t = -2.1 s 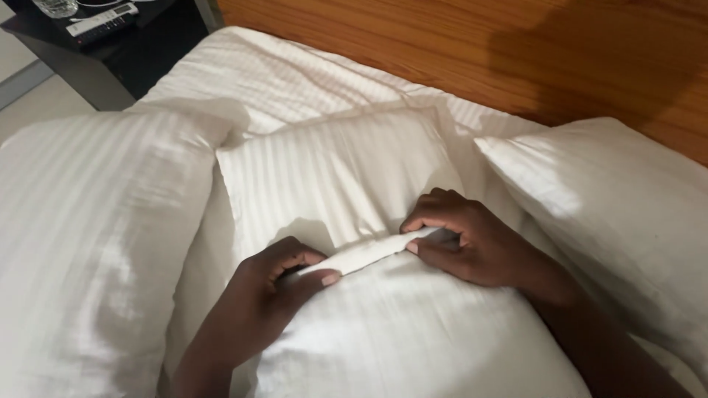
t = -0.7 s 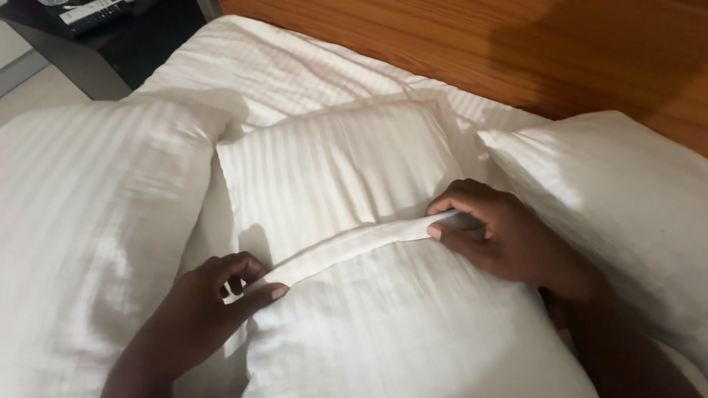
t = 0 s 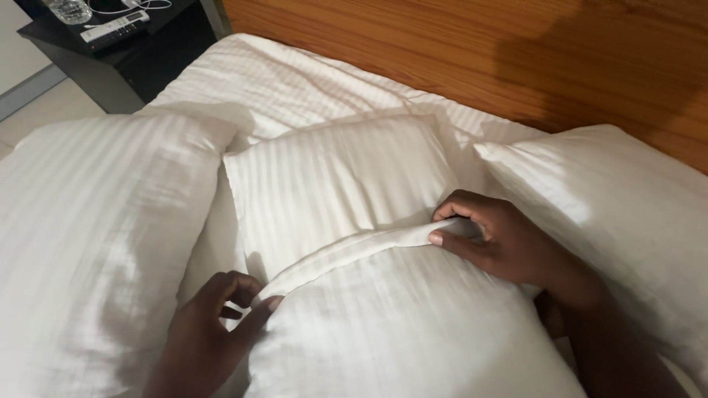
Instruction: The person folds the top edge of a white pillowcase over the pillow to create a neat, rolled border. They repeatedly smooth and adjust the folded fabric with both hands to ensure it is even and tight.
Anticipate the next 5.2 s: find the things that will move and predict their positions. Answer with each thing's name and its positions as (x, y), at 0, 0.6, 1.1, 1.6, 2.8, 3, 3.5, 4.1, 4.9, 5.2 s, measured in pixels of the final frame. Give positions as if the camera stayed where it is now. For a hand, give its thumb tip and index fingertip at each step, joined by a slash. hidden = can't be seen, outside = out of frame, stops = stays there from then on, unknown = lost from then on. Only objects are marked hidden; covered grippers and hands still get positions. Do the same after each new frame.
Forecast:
left hand: (281, 299)/(259, 299) (271, 311)/(260, 291) (276, 320)/(268, 296) (276, 317)/(263, 288) (283, 296)/(271, 274) (281, 308)/(276, 289) (286, 303)/(290, 285) (300, 294)/(301, 274) (303, 304)/(307, 286) (320, 290)/(318, 269)
right hand: (434, 239)/(437, 227) (452, 241)/(448, 231) (463, 250)/(452, 227) (470, 250)/(463, 226) (455, 242)/(443, 229) (461, 252)/(450, 237) (452, 249)/(439, 237) (442, 251)/(428, 233) (439, 263)/(425, 246) (424, 261)/(413, 239)

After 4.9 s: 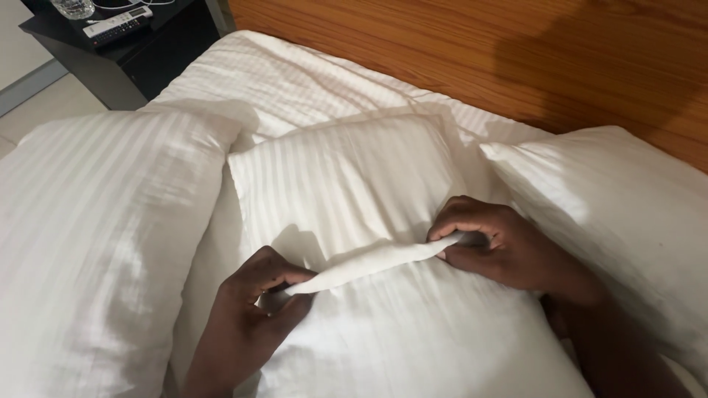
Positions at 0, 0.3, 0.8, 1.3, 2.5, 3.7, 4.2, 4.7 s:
left hand: (308, 299)/(311, 282) (325, 286)/(323, 264) (335, 290)/(328, 283) (344, 294)/(345, 276) (330, 295)/(324, 290) (291, 298)/(286, 279) (281, 309)/(278, 293) (279, 322)/(274, 305)
right hand: (444, 260)/(431, 244) (430, 258)/(419, 236) (432, 264)/(423, 247) (423, 263)/(418, 252) (429, 268)/(417, 252) (447, 256)/(439, 236) (461, 266)/(448, 246) (469, 264)/(461, 253)

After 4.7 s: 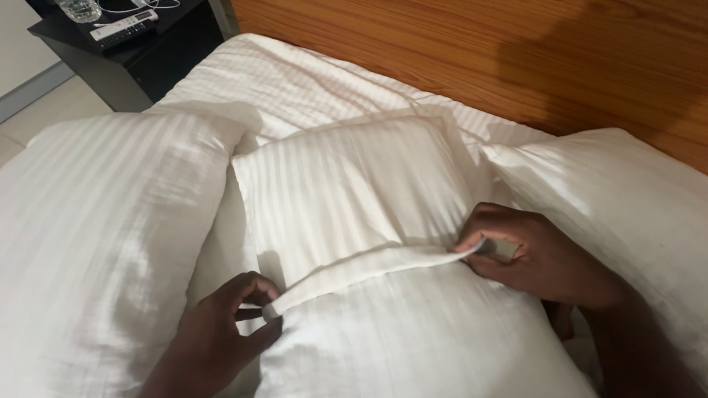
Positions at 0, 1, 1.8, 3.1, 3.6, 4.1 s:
left hand: (282, 323)/(277, 306) (286, 316)/(275, 298) (276, 315)/(266, 290) (278, 315)/(278, 278) (286, 278)/(283, 290) (298, 277)/(297, 282)
right hand: (469, 266)/(462, 255) (485, 255)/(491, 245) (495, 259)/(503, 248) (500, 259)/(480, 237) (459, 230)/(462, 247) (463, 242)/(455, 252)

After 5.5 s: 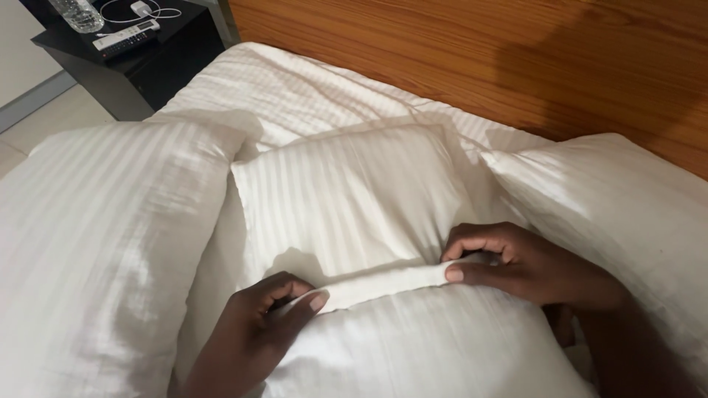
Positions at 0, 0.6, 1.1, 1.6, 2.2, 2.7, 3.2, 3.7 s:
left hand: (321, 301)/(314, 314) (340, 302)/(329, 307) (351, 324)/(356, 307) (309, 337)/(305, 328) (284, 348)/(279, 342) (276, 341)/(277, 323) stops
right hand: (448, 278)/(441, 280) (438, 289)/(433, 287) (435, 305)/(422, 292) (457, 297)/(446, 282) (477, 297)/(476, 286) (483, 282)/(484, 272) (493, 285)/(475, 267) (496, 284)/(479, 268)

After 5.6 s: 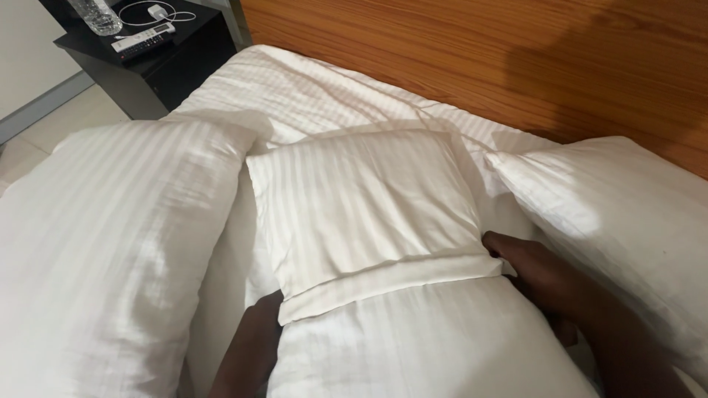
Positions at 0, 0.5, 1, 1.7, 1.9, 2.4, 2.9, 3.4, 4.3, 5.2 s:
white pillow in a striped pillowcase with a rolled edge: (392, 275) (393, 266) (386, 256) (388, 269) (386, 271) (384, 271) stops
right hand: (517, 258)/(515, 252) (511, 249)/(510, 248) (503, 239)/(502, 242) (499, 254)/(487, 241) (479, 243)/(480, 251) (480, 261)/(485, 277) (477, 281)/(472, 289) (472, 288)/(461, 290) (483, 290)/(478, 281) (504, 298)/(499, 281)

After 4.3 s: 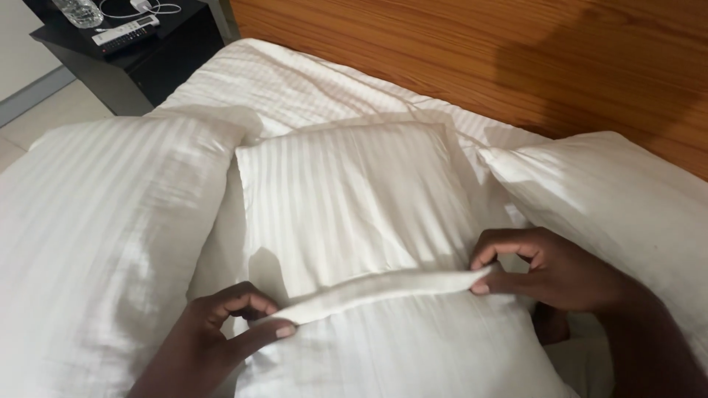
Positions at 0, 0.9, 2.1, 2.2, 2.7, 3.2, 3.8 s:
white pillow in a striped pillowcase with a rolled edge: (375, 271) (377, 272) (394, 236) (393, 249) stops
left hand: (291, 329)/(283, 323) (263, 348)/(265, 328) (287, 312)/(289, 284) (290, 320)/(293, 289) (285, 321)/(284, 290) (285, 318)/(283, 293) (317, 288)/(311, 297)
right hand: (479, 287)/(475, 278) (500, 295)/(495, 278) (487, 240)/(477, 219) (487, 264)/(475, 232) (496, 255)/(486, 232) (495, 256)/(487, 229) (458, 235)/(453, 238)

